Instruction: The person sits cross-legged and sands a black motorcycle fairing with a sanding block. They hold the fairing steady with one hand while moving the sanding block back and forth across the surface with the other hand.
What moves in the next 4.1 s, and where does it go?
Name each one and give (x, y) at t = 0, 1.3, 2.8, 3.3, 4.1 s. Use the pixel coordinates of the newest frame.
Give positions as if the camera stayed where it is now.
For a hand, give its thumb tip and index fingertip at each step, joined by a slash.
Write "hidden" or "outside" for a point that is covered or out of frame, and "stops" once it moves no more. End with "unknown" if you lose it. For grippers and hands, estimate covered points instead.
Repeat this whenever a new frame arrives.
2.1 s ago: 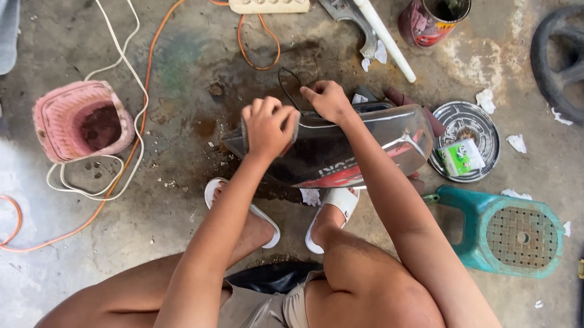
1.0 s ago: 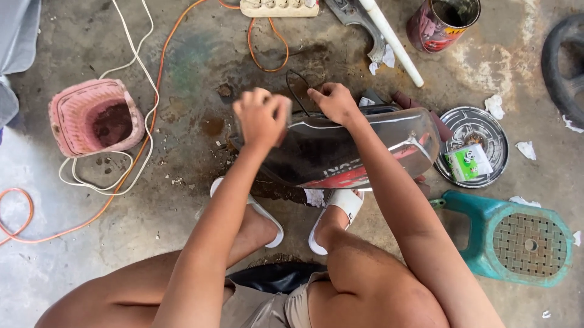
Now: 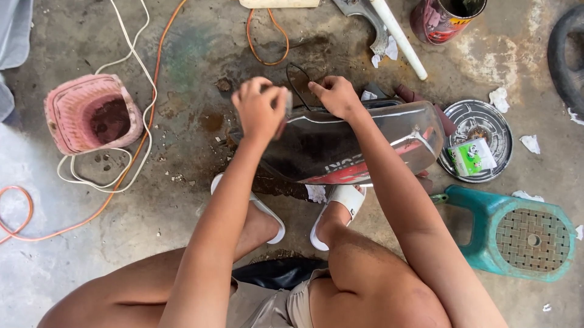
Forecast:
sanding block with sandpaper: (262, 111) (262, 114) (261, 112) (271, 119) (280, 125)
left hand: (284, 88)/(279, 94) (283, 88)/(280, 85) (283, 86)/(272, 79) (298, 98)/(291, 78) (307, 103)/(290, 68)

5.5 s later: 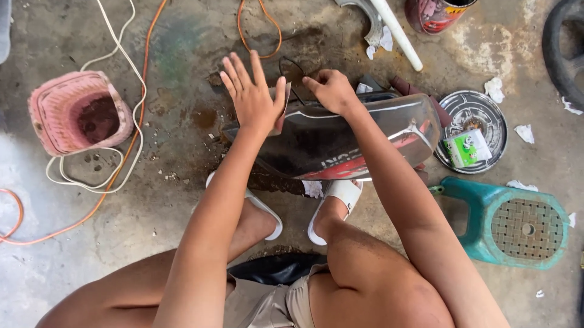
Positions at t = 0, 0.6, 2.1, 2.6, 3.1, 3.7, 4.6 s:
sanding block with sandpaper: (262, 107) (256, 107) (252, 107) (274, 117) (255, 110) (251, 109) (259, 104)
left hand: (282, 79)/(252, 52) (284, 78)/(284, 73) (282, 77)/(274, 82) (305, 98)/(296, 100) (284, 79)/(275, 84) (279, 77)/(267, 83) (288, 78)/(276, 82)

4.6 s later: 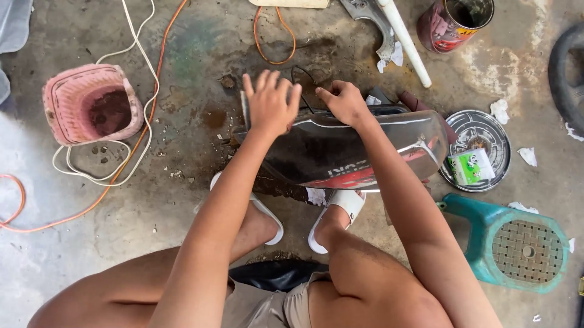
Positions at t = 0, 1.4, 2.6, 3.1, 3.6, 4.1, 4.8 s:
sanding block with sandpaper: (268, 109) (280, 122) (279, 134) (279, 133) (292, 129) (291, 128) (279, 124)
left hand: (299, 86)/(287, 89) (315, 103)/(304, 103) (308, 117)/(299, 86) (306, 108)/(294, 80) (323, 109)/(319, 80) (323, 111)/(323, 82) (306, 101)/(300, 72)

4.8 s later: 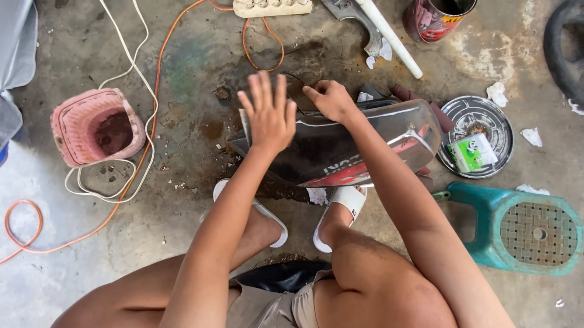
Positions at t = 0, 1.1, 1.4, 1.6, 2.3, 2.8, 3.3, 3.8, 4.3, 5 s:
sanding block with sandpaper: (266, 125) (263, 125) (261, 129) (284, 136) (268, 132) (266, 135) (258, 138) (259, 135) (259, 132) (287, 134)
black and red motorcycle fairing: (341, 146) (338, 148) (338, 149) (337, 146) (333, 142) (329, 150) (329, 148) (342, 144) stops
left hand: (291, 101)/(282, 74) (291, 104)/(280, 77) (286, 103)/(271, 81) (313, 122)/(305, 94) (296, 116)/(283, 93) (292, 121)/(282, 98) (284, 116)/(270, 95) (284, 112)/(270, 90) (285, 109)/(280, 97) (314, 116)/(307, 96)
right hand: (308, 86)/(316, 101) (308, 89)/(314, 103) (307, 91)/(315, 104) (309, 88)/(314, 102) (305, 87)/(314, 103) (310, 99)/(316, 108) (303, 95)/(303, 103) (309, 92)/(309, 100) stops

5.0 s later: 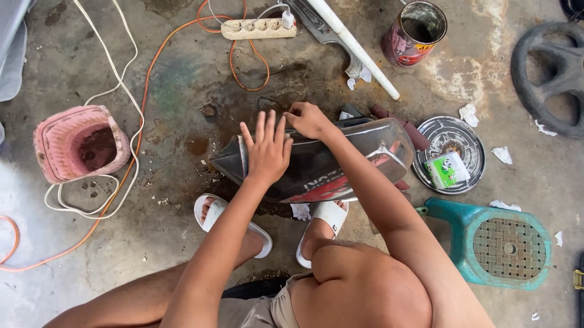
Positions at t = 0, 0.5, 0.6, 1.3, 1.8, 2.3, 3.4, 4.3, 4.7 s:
sanding block with sandpaper: (265, 153) (249, 145) (264, 149) (262, 146) (222, 153) (219, 149) (247, 140) (256, 133) (246, 140)
left hand: (291, 137)/(284, 118) (269, 122)/(256, 105) (287, 132)/(279, 111) (284, 124)/(269, 101) (233, 127)/(212, 110) (231, 123)/(207, 107) (266, 114)/(251, 92) (277, 112)/(262, 86) (268, 120)/(259, 95)
right hand: (288, 111)/(289, 118) (289, 108)/(292, 115) (290, 107)/(292, 114) (287, 108)/(295, 113) (287, 109)/(295, 113) (287, 116)/(292, 116) (296, 120)/(298, 118) (294, 115)/(295, 118) (294, 115)/(295, 117)

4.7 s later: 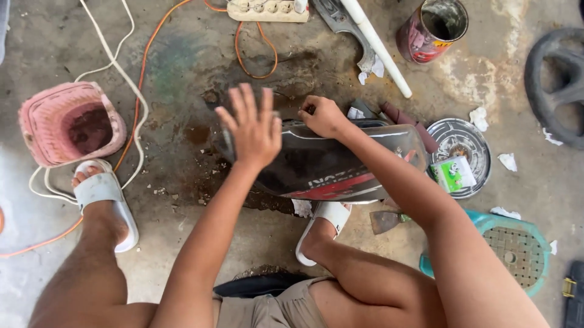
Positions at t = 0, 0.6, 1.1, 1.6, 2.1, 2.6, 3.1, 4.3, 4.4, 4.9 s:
sanding block with sandpaper: (251, 135) (247, 136) (215, 130) (273, 138) (214, 134) (248, 125) (269, 125) (248, 131) (228, 132) (270, 135)
left hand: (276, 115)/(267, 86) (265, 113)/(257, 90) (228, 106)/(215, 91) (298, 122)/(296, 98) (228, 109)/(218, 93) (271, 104)/(267, 86) (293, 105)/(287, 90) (272, 111)/(266, 91) (248, 110)/(242, 92) (295, 116)/(290, 96)

